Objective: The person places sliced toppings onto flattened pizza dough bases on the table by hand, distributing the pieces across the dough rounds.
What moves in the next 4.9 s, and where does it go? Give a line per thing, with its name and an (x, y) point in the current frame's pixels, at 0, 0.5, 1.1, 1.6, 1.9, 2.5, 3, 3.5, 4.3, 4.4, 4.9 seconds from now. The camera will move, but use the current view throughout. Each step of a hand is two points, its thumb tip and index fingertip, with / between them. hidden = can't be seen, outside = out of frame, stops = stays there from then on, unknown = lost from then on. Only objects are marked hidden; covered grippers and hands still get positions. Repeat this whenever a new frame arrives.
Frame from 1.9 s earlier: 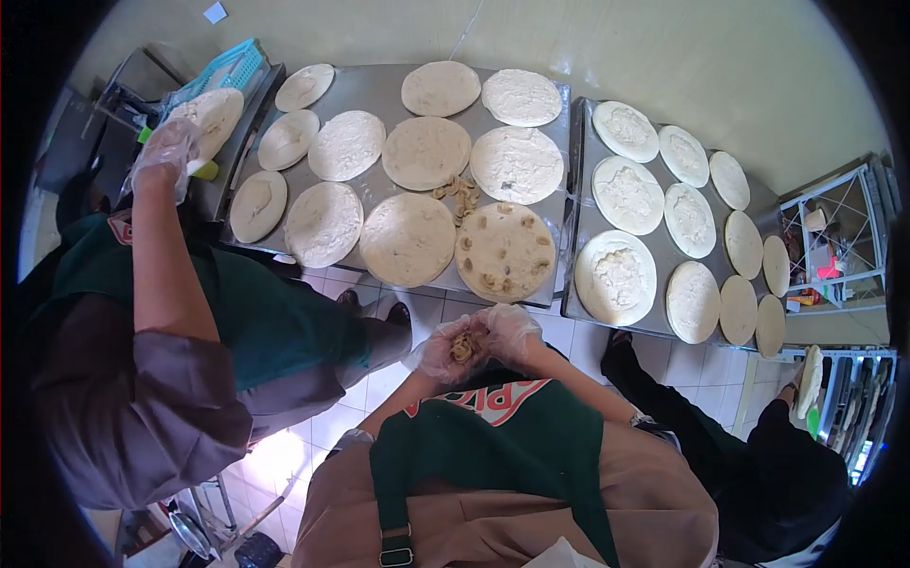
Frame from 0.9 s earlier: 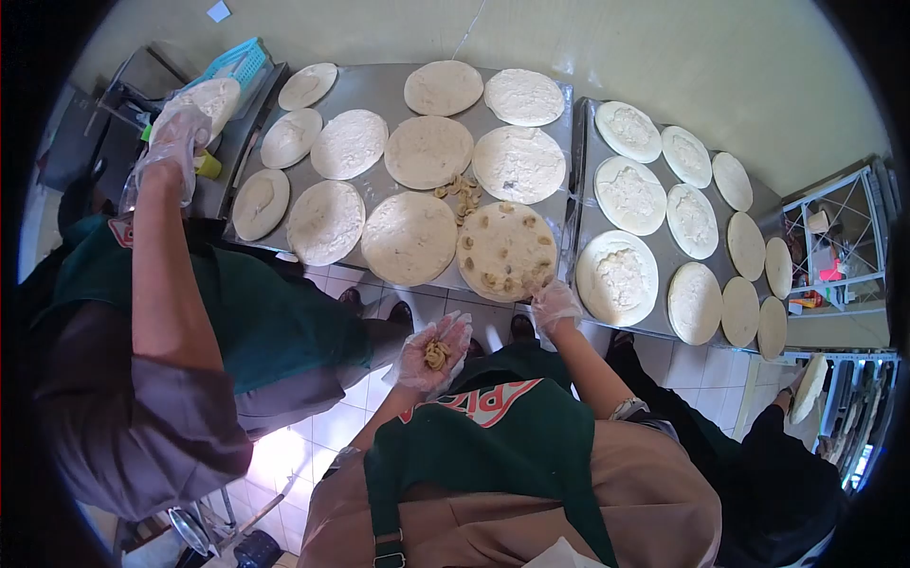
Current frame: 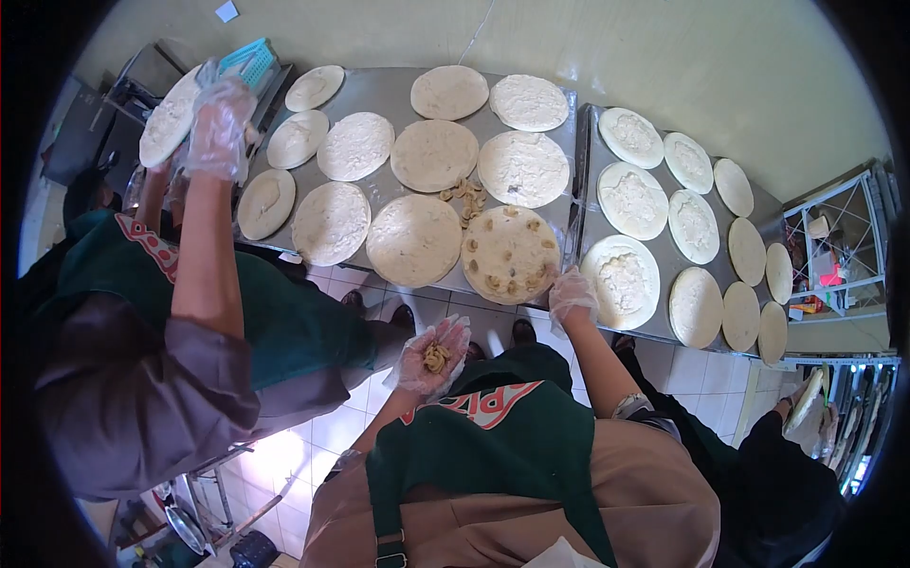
handful of mushroom slices: (435, 356) (432, 357) (434, 354) (435, 352) (437, 351) (444, 331) (451, 313) (494, 254) (519, 218) (508, 218) (477, 225)
mushroom slice: hidden hidden hidden hidden hidden hidden hidden (507, 230) (552, 193) (551, 195) (546, 199)
left hand: (432, 331)/(448, 321) (428, 331)/(444, 320) (429, 327)/(444, 318) (430, 326)/(446, 316) (430, 324)/(447, 315) (429, 312)/(453, 305) (440, 280)/(463, 273) (483, 236)/(501, 232) (520, 195)/(525, 197) (507, 194)/(512, 196) (472, 203)/(480, 203)
right hand: (556, 283)/(565, 276) (549, 298)/(554, 287) (508, 314)/(495, 284) (536, 320)/(527, 289) (554, 304)/(553, 275) (436, 351)/(428, 332) (457, 307)/(454, 300) (510, 237)/(507, 223) (554, 190)/(553, 192) stops

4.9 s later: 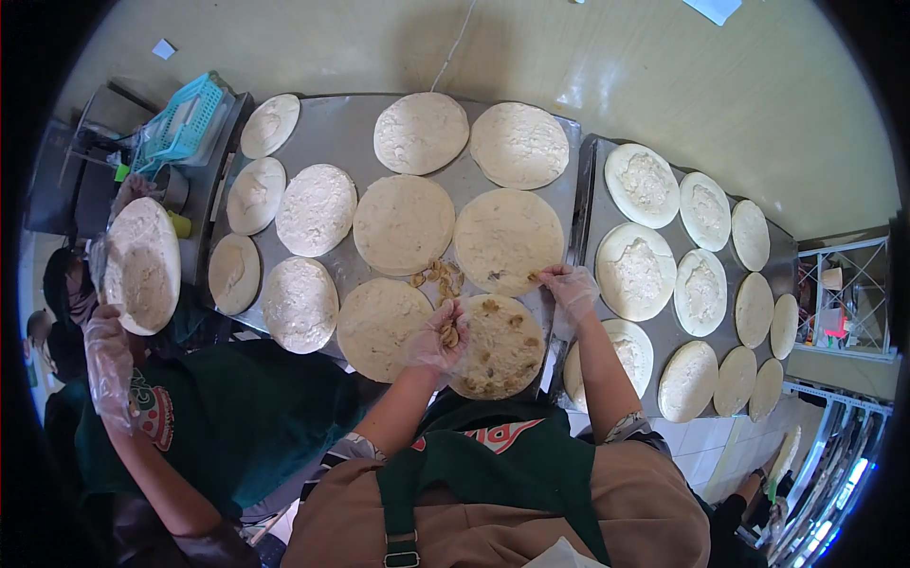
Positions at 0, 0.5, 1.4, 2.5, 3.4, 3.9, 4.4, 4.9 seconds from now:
handful of mushroom slices: (449, 334) (444, 335) (441, 332) (474, 298) (477, 282) (478, 285) (485, 290) (468, 291)
mushroom slice: hidden hidden hidden hidden hidden (491, 273) (492, 276) (543, 205)
left hand: (444, 306)/(453, 305) (439, 308)/(448, 306) (425, 306)/(444, 296) (444, 268)/(484, 256) (437, 256)/(489, 240) (474, 260)/(490, 255) (486, 268)/(494, 271) (467, 269)/(472, 261)
right hand: (540, 276)/(542, 274) (537, 282)/(539, 274) (554, 261)/(557, 259) (555, 247)/(554, 238) (496, 290)/(493, 273) (501, 282)/(500, 269) (506, 283)/(504, 273) (544, 207)/(545, 202)

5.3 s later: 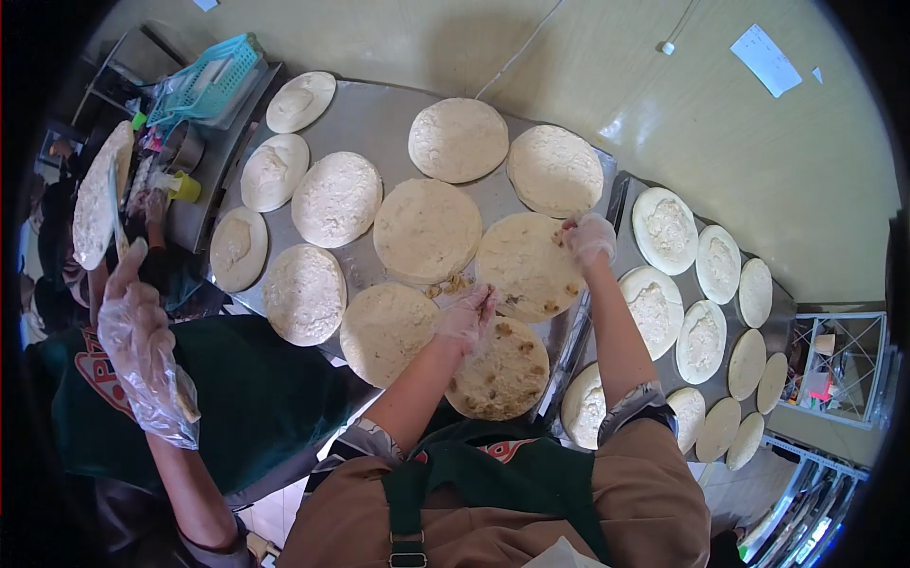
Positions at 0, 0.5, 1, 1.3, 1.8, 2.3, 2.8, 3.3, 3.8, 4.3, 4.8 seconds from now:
handful of mushroom slices: (479, 312) (483, 307) (459, 312) (455, 310) (468, 309) (470, 315) (448, 318) (452, 317) (459, 318) (466, 319) (454, 318)
mushroom slice: hidden (501, 288) (538, 222) (538, 213) (534, 226) stops
mushroom slice: hidden hidden hidden hidden hidden (481, 305) (514, 225) stops
mushroom slice: hidden hidden hidden hidden hidden hidden hidden hidden hidden (471, 307) (509, 269)
left hand: (483, 287)/(486, 285) (468, 273)/(495, 276) (440, 284)/(467, 281) (424, 281)/(463, 273) (431, 275)/(480, 270) (474, 294)/(477, 298) (443, 286)/(459, 289) (425, 282)/(466, 282) (409, 292)/(462, 281) (453, 298)/(472, 296) (447, 297)/(458, 303)
right hand: (564, 233)/(569, 228) (504, 291)/(504, 282) (540, 218)/(543, 218) (535, 220)/(540, 214) (480, 309)/(474, 299) (483, 310)/(487, 303) (511, 226)/(516, 224) (466, 296)/(458, 280) (458, 334)/(448, 318) (477, 313)/(471, 307) (510, 270)/(510, 265)

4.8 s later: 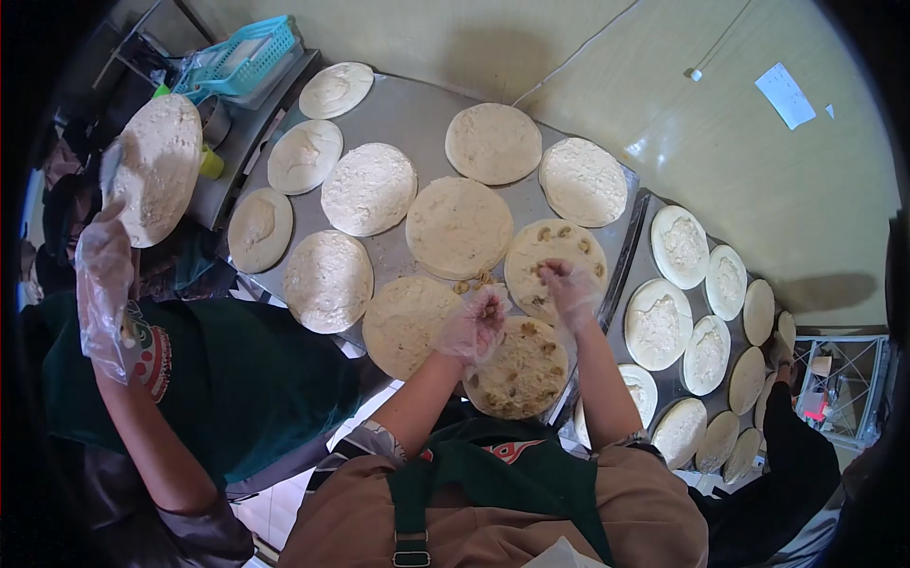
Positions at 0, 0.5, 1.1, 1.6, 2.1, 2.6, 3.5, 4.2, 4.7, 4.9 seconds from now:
mushroom slice: (542, 270) (525, 247) stops
mushroom slice: hidden hidden hidden hidden (480, 300) (528, 270) (522, 274) stops
mushroom slice: hidden hidden hidden hidden hidden hidden (463, 286) (509, 283) (540, 294) (542, 293)
left hand: (483, 292)/(493, 298) (432, 290)/(483, 282) (444, 313)/(485, 310) (435, 355)/(447, 363) (424, 364)/(430, 382) (421, 370)/(426, 384) stops
right hand: (542, 271)/(541, 266) (523, 248)/(528, 244) (482, 353)/(474, 338) (488, 352)/(484, 346) (479, 309)/(482, 303) (526, 273)/(524, 265) (466, 294)/(470, 290) (513, 287)/(512, 281) (543, 294)/(542, 291) (546, 289)/(546, 286)

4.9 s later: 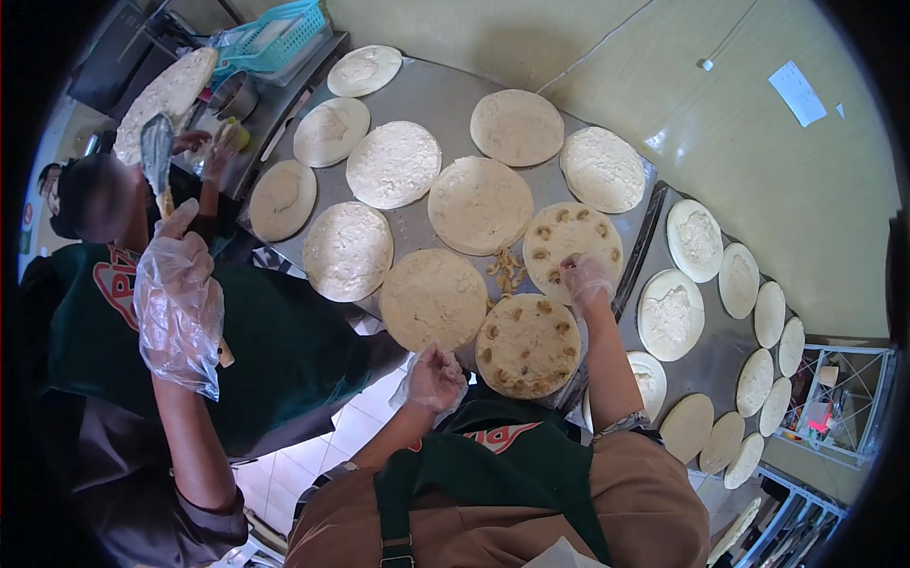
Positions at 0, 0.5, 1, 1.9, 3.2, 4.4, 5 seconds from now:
left hand: (432, 343)/(439, 356) (431, 344)/(439, 357) (427, 346)/(435, 359) (438, 343)/(446, 355) (439, 346)/(448, 358) (394, 374)/(412, 377) (383, 377)/(398, 384)
right hand: (563, 269)/(563, 266) (512, 289)/(515, 284) (519, 270)/(524, 269) (576, 294)/(578, 290) (533, 277)/(528, 270) (490, 294)/(495, 287) (538, 339)/(541, 332)

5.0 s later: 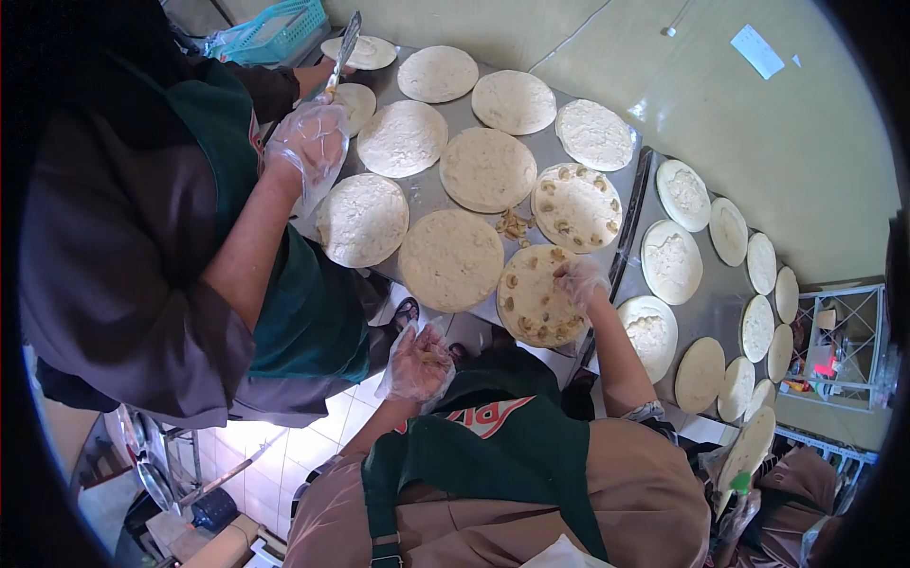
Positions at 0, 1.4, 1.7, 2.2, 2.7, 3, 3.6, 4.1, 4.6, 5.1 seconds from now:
left hand: (412, 328)/(429, 332) (447, 328)/(481, 329) (459, 333)/(476, 335) (444, 335)/(457, 335) (434, 325)/(472, 325) (435, 317)/(484, 319) (417, 335)/(461, 332) (396, 341)/(437, 334) stops
right hand: (556, 284)/(557, 278) (470, 368)/(461, 358) (506, 341)/(503, 331) (570, 298)/(574, 295) (554, 291)/(558, 284) (478, 359)/(464, 345) (550, 281)/(546, 273) (539, 280)/(542, 277) (511, 232)/(515, 228) (519, 231)/(520, 229)

